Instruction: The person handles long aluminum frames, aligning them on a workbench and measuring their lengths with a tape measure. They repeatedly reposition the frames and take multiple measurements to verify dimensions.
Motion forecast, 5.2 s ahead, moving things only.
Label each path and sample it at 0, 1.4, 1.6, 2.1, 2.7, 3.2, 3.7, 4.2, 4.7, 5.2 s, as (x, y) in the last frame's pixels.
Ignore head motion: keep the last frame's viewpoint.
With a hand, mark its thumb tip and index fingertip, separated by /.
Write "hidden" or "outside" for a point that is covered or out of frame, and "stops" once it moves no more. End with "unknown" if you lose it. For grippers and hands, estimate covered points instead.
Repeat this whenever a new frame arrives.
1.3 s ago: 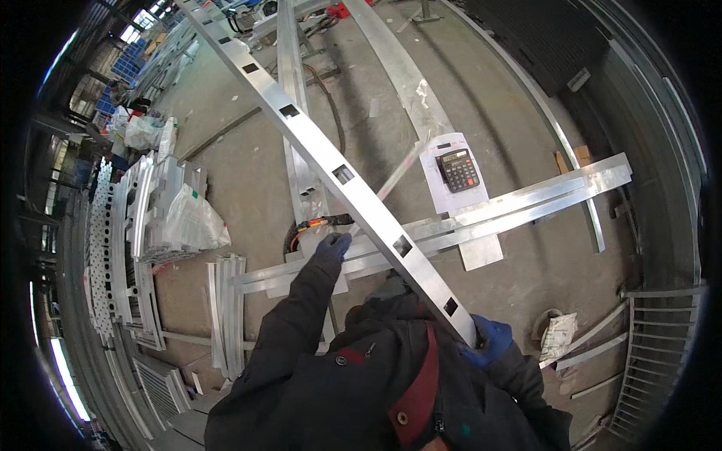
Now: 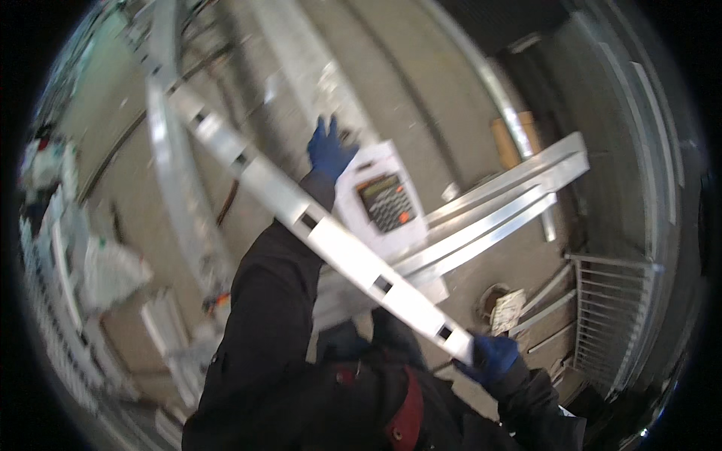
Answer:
long aluminum tube with square holes: (282, 197) (333, 343) (354, 325) (382, 309) (374, 304) (320, 320) (304, 327) (259, 346) stops
left hand: (355, 146)/(334, 117) (251, 359)/(260, 347) (251, 352)/(260, 341) (252, 339)/(264, 335) (254, 342)/(263, 337) (259, 333)/(276, 331) (251, 345)/(266, 343) (195, 361)/(199, 354) (204, 350)/(198, 352) (199, 349)/(200, 351)
right hand: (459, 365)/(469, 338) (402, 325)/(391, 312) (403, 316)/(390, 299) (406, 310)/(397, 293) (399, 299)/(390, 284) (407, 291)/(396, 276) (371, 311)/(363, 297) (361, 317)/(351, 302) (369, 312)/(355, 298) (361, 311)/(355, 298)

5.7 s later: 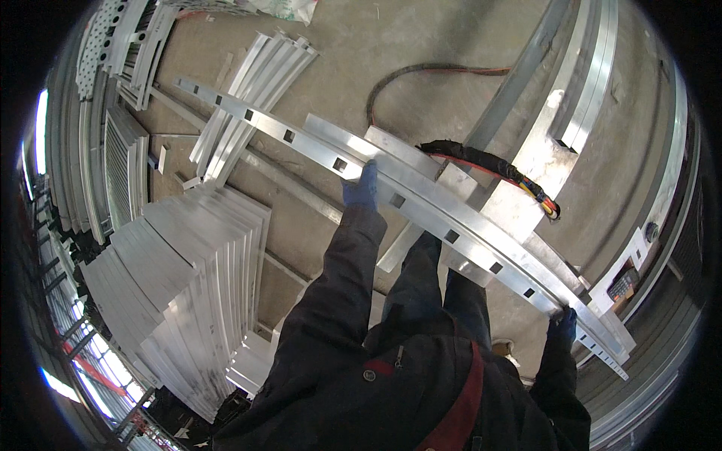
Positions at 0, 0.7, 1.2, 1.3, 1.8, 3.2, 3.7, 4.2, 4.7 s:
long aluminum tube with square holes: (465, 247) (460, 251) (460, 251) (461, 251) (460, 252) (571, 319) (590, 347) (593, 342) (598, 347)
left hand: (368, 160)/(352, 155) (367, 173)/(347, 169) (369, 172)/(345, 170) (369, 172)/(346, 169) (366, 172)/(353, 169) (482, 299)/(479, 283) (563, 361)/(572, 348) (578, 349)/(596, 335) (582, 345)/(598, 333)
right hand: (555, 315)/(567, 303) (554, 317)/(565, 303) (555, 317)/(565, 304) (556, 316)/(564, 304) (555, 316)/(565, 304) (555, 331)/(566, 322) (561, 380)/(561, 374) (575, 376)/(573, 369) (612, 361)/(607, 354)

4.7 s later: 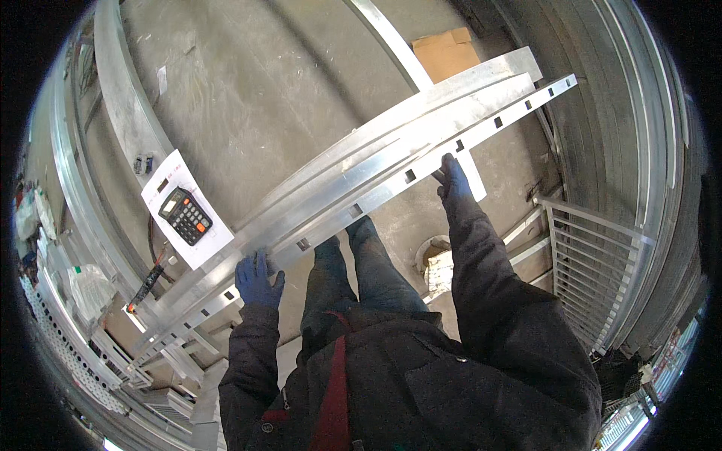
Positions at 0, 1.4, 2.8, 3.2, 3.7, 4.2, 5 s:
long aluminum tube with square holes: (316, 236) (342, 219) (343, 230) stops
left hand: (280, 275)/(263, 250) (287, 264)/(272, 244) (293, 269)/(285, 244) stops
right hand: (448, 154)/(443, 155) (451, 147)/(445, 166) (447, 167)/(462, 181) (449, 164)/(459, 180) (448, 167)/(455, 177) stops

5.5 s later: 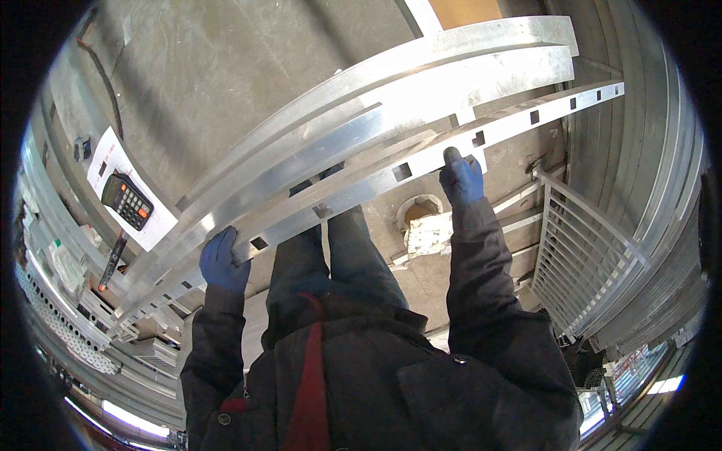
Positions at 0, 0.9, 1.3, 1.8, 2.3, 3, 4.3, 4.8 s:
long aluminum tube with square holes: (301, 221) (301, 221) (302, 221) (301, 221) (302, 220) (299, 221) (147, 332) (133, 325)
left hand: (247, 255)/(234, 229) (241, 254)/(234, 230) (241, 252)/(234, 230) (241, 250)/(233, 230) (244, 253)/(233, 230) (249, 253)/(234, 229) (215, 373)/(214, 364) (180, 371)/(180, 365)
right hand: (447, 150)/(459, 166) (447, 151)/(458, 167) (446, 153)/(456, 168) (444, 155)/(454, 168) (445, 156)/(453, 169) (451, 149)/(450, 154) (192, 350)/(184, 339) (140, 328)/(127, 314)

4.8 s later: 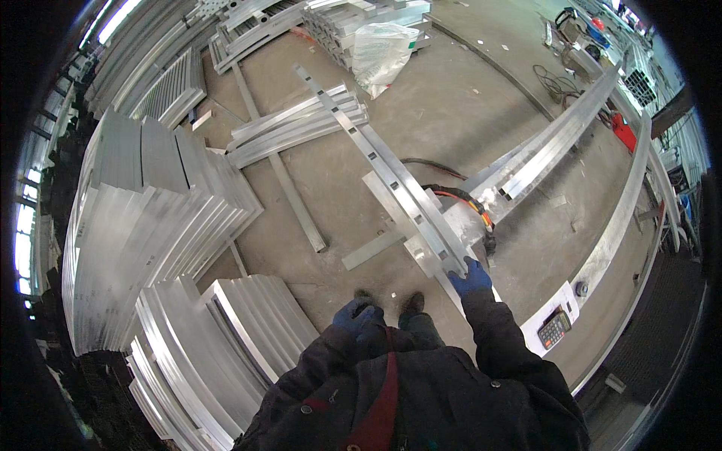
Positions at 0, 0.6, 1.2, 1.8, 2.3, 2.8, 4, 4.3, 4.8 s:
long aluminum tube with square holes: (442, 250) (431, 223) (434, 218) (415, 200) (414, 198) stops
left hand: (373, 311)/(372, 305) (341, 236)/(342, 232) (364, 184)/(372, 185) (370, 160)/(389, 162) (370, 159)/(381, 160) (361, 149)/(367, 145) (363, 150)/(368, 146) (363, 150)/(368, 146) (366, 155)/(374, 153)
right hand: (452, 275)/(468, 260) (433, 255)/(448, 243) (431, 253)/(443, 248) (429, 248)/(440, 247) (431, 249)/(442, 247) (432, 249)/(444, 249) (430, 249)/(441, 245) (431, 250)/(442, 245) (426, 246)/(439, 243)

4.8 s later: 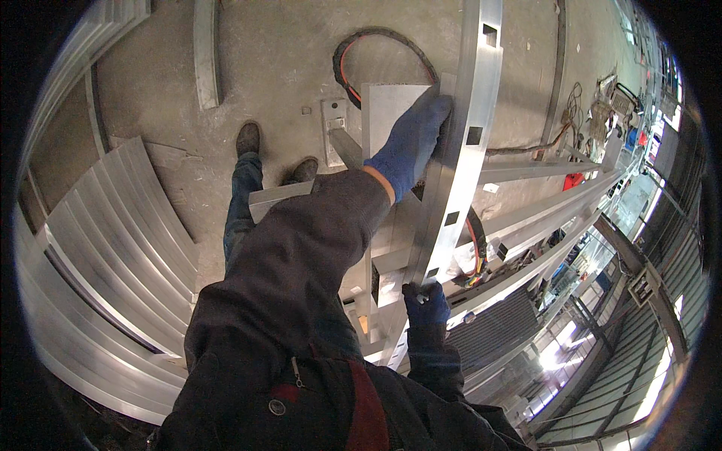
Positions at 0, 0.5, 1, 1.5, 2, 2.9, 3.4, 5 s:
left hand: (447, 99)/(457, 98) (429, 99)/(447, 107) (433, 93)/(459, 109) (433, 92)/(455, 112) (433, 93)/(457, 112) (431, 116)/(449, 131) (432, 117)/(451, 132) (463, 194)/(439, 167)

